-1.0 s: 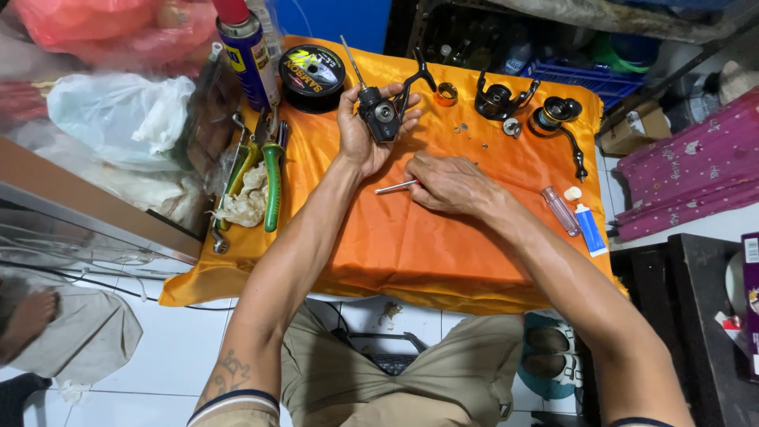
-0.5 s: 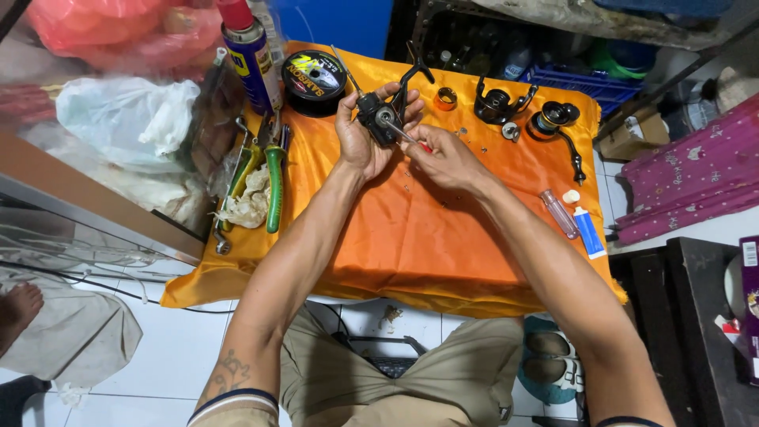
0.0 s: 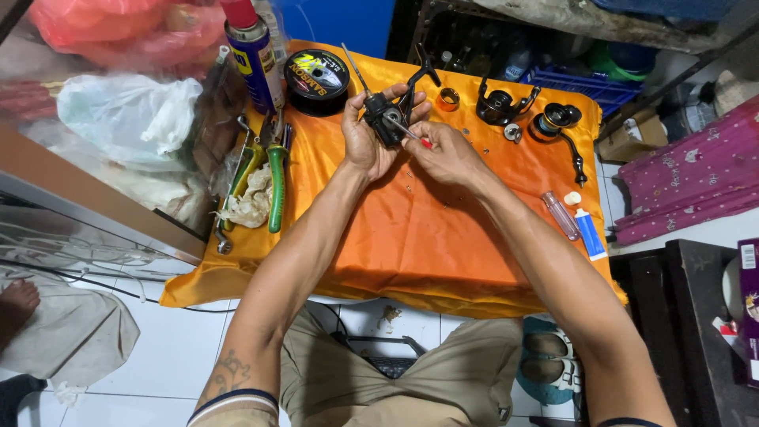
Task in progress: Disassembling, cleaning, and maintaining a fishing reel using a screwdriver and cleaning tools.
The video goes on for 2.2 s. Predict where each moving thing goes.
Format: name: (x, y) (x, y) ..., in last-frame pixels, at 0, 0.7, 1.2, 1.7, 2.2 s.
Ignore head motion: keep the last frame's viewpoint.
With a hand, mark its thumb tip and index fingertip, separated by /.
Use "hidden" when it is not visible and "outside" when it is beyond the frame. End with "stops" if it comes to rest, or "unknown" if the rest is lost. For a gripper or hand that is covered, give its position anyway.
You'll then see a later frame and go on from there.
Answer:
black fishing reel body: (385, 119) (384, 117) (384, 116) (383, 116) (373, 110)
red-handled screwdriver: (417, 139) (414, 136) (415, 134) (428, 125) (428, 165)
left hand: (362, 95)/(404, 85) (362, 93)/(404, 85) (361, 91)/(402, 86) (361, 89)/(403, 86) (346, 85)/(385, 83)
right hand: (411, 144)/(407, 148) (410, 147)/(412, 141) (410, 143)/(410, 131) (432, 144)/(431, 121) (414, 173)/(409, 166)

